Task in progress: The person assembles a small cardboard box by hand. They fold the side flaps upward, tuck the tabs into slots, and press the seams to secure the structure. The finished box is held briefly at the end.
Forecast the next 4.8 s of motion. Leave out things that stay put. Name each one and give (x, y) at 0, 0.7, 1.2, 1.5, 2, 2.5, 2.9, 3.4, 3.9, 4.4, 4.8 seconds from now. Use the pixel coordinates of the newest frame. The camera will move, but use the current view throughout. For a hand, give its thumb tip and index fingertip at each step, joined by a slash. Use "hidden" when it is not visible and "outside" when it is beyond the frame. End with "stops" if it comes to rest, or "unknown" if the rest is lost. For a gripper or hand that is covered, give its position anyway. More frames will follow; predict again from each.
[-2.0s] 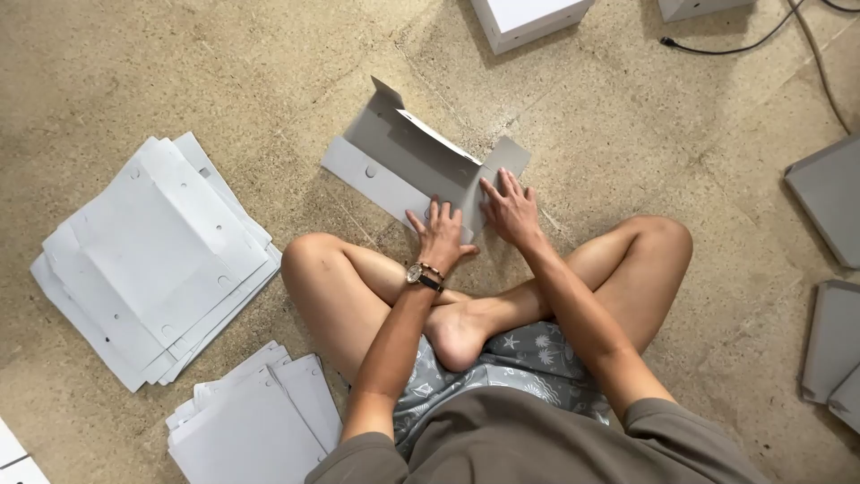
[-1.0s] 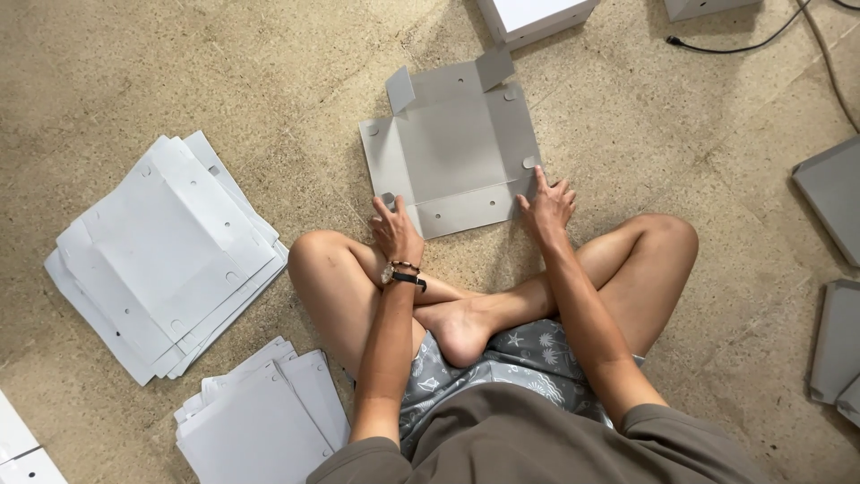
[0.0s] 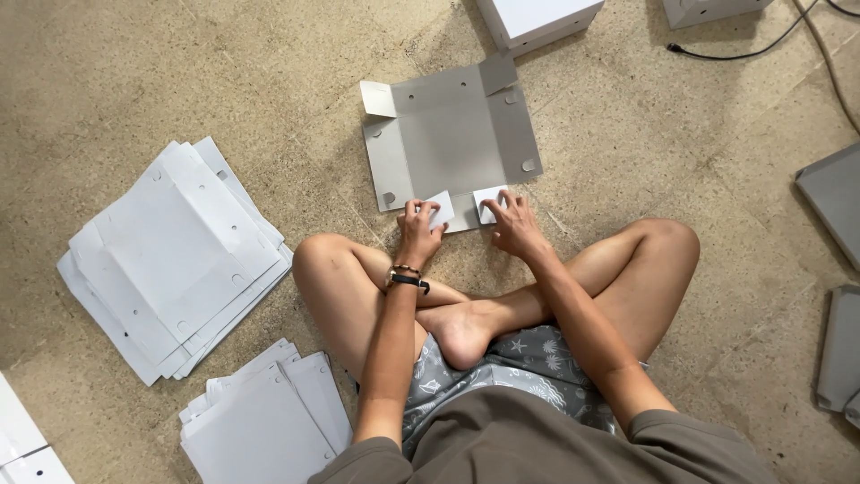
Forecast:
grey and white cardboard box blank: (450, 145) (458, 169) stops
left hand: (445, 229)/(438, 211) (423, 220)/(434, 213) (437, 210)/(433, 209) (469, 219)/(435, 211) (445, 221)/(429, 220) (471, 212)/(439, 219) (446, 216)/(429, 220) (471, 211)/(433, 215) (443, 213)/(428, 219) (474, 213)/(429, 215) (440, 211)/(424, 218)
right hand: (498, 237)/(485, 204) (491, 207)/(499, 199) (487, 205)/(501, 202) (473, 217)/(502, 206) (488, 220)/(514, 207) (473, 214)/(505, 210) (485, 211)/(509, 211) (472, 212)/(507, 209) (487, 207)/(510, 213) stops

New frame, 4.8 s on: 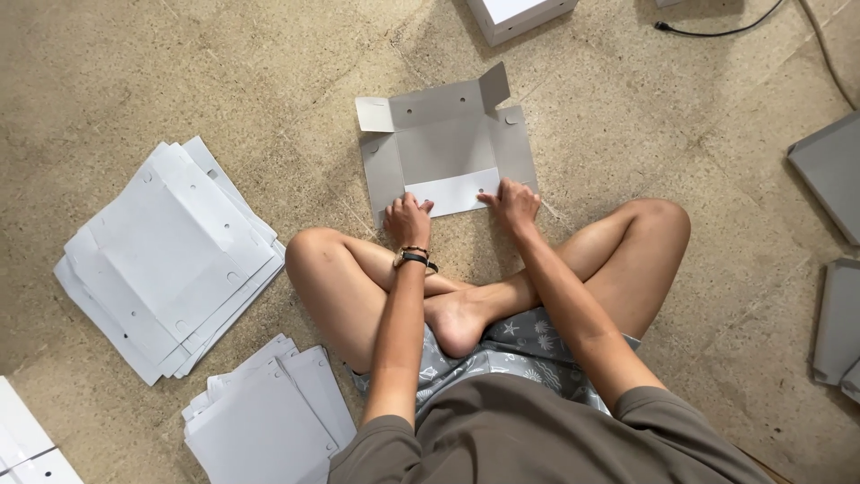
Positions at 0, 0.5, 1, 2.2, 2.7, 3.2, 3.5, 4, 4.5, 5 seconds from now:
left hand: (432, 201)/(416, 209) (453, 201)/(418, 205) (429, 198)/(417, 206) (437, 199)/(417, 207) (446, 194)/(412, 203) (430, 195)/(413, 205) (449, 195)/(413, 204) (427, 193)/(412, 205) (432, 194)/(412, 207) (453, 195)/(412, 204)
right hand: (480, 195)/(502, 199) (461, 203)/(493, 196) (471, 193)/(498, 200) (472, 197)/(500, 201) (466, 195)/(502, 200) (481, 190)/(502, 198) (464, 196)/(502, 201) (480, 190)/(503, 198) (475, 191)/(503, 196) (462, 198)/(502, 197)

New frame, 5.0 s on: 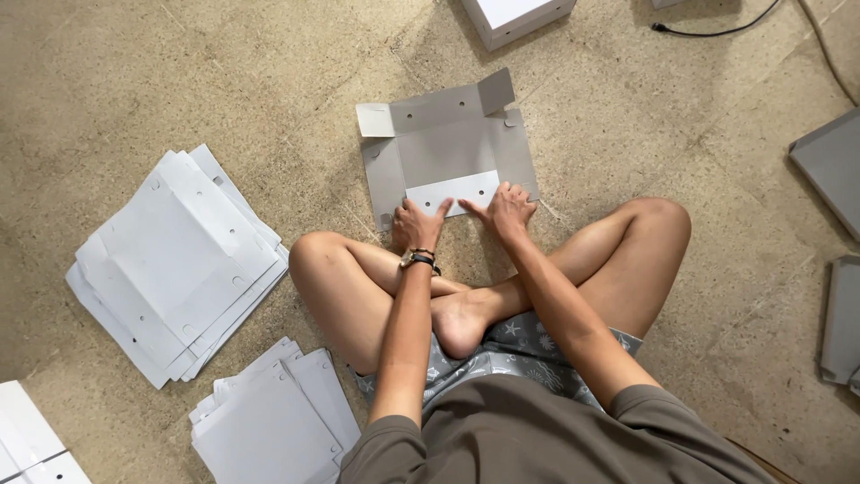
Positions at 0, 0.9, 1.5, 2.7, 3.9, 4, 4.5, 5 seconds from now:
left hand: (453, 198)/(413, 208) (443, 202)/(411, 210) (460, 202)/(413, 208) (427, 199)/(412, 212) (434, 197)/(413, 210) (429, 200)/(413, 211) (453, 203)/(413, 209) (448, 201)/(411, 211)
right hand: (462, 200)/(502, 199) (473, 198)/(502, 200) (477, 202)/(501, 200) (482, 194)/(505, 201) (475, 197)/(505, 201) (480, 195)/(505, 201) (468, 201)/(503, 202) (496, 180)/(509, 192)

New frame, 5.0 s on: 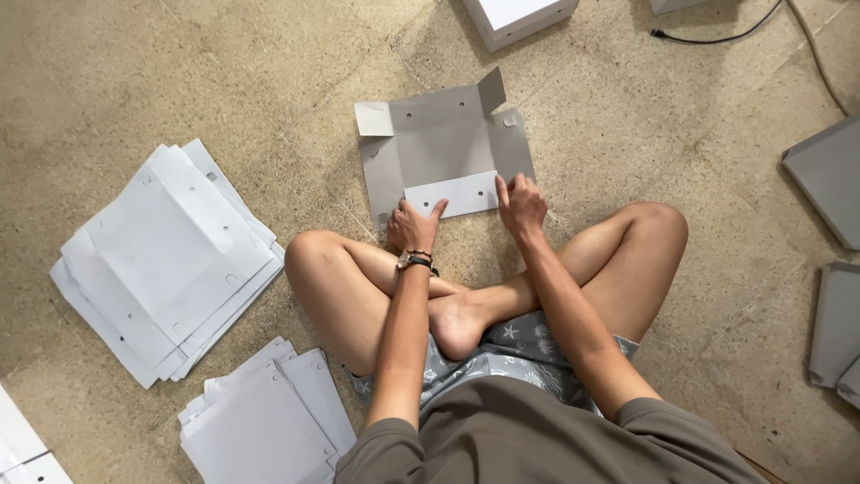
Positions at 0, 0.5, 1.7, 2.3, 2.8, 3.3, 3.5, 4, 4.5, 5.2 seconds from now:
grey and white cardboard box blank: (446, 159) (447, 161) (443, 157) (445, 157) (445, 157) (446, 161) (423, 155) (434, 145) (450, 157) (448, 155)
left hand: (448, 199)/(410, 209) (448, 202)/(410, 210) (424, 199)/(407, 211) (423, 198)/(410, 212) (434, 202)/(411, 211) (430, 197)/(409, 208) (447, 202)/(412, 199) (439, 214)/(422, 186) (442, 212)/(417, 187) (478, 217)/(447, 190)
right hand: (496, 179)/(509, 191) (471, 210)/(499, 191) (488, 191)/(509, 170) (485, 194)/(509, 170) (468, 199)/(507, 172) (471, 202)/(499, 183) (457, 209)/(468, 204) (472, 208)/(478, 205) (494, 195)/(512, 177) (482, 210)/(494, 193)

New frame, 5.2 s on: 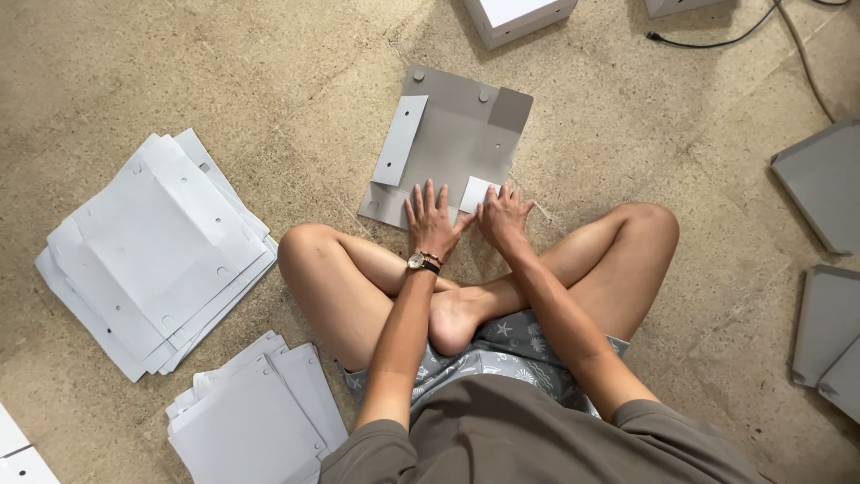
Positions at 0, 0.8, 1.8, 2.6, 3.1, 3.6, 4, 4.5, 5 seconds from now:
left hand: (475, 214)/(444, 187) (448, 213)/(449, 187) (423, 206)/(430, 189) (410, 208)/(419, 194) (409, 203)/(404, 172) (407, 208)/(405, 169) (409, 208)/(415, 179) (462, 224)/(445, 189) (438, 220)/(415, 189)
right hand: (479, 207)/(491, 191) (468, 210)/(475, 205) (510, 203)/(501, 199) (513, 195)/(503, 195) (517, 196)/(515, 172) (518, 200)/(543, 164) (521, 204)/(540, 157) (522, 179)/(561, 160) (477, 200)/(478, 198)

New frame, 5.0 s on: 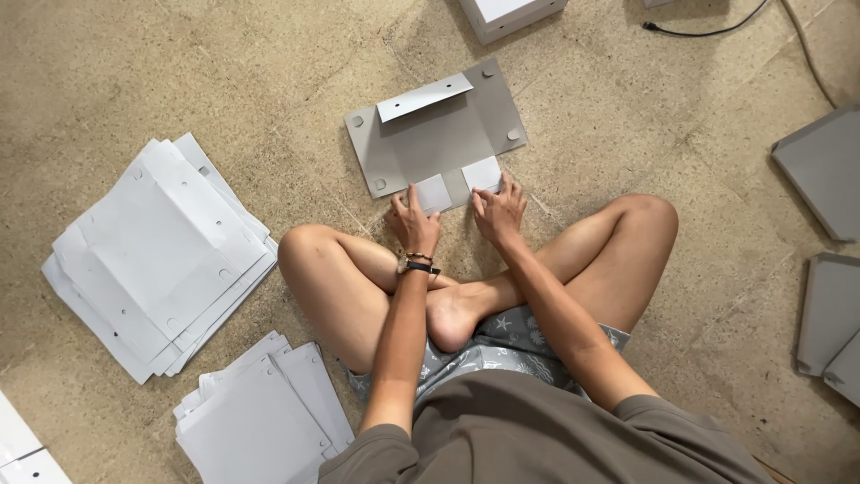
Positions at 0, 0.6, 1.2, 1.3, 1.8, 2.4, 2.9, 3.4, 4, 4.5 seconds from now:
grey and white cardboard box blank: (437, 138) (443, 151) (449, 152) (448, 157) stops
left hand: (436, 216)/(412, 186) (432, 229)/(420, 195) (417, 203)/(429, 199) (424, 194)/(424, 197) (432, 188)/(419, 169) (454, 206)/(444, 179) (473, 213)/(471, 184) (447, 202)/(433, 178) (467, 215)/(467, 185) (443, 201)/(426, 178)
right hand: (474, 196)/(476, 193) (467, 218)/(479, 189) (486, 195)/(485, 195) (483, 190)/(486, 193) (481, 179)/(500, 161) (445, 210)/(453, 179) (465, 201)/(483, 169) (444, 208)/(453, 176) (461, 201)/(475, 171) (446, 203)/(459, 171)

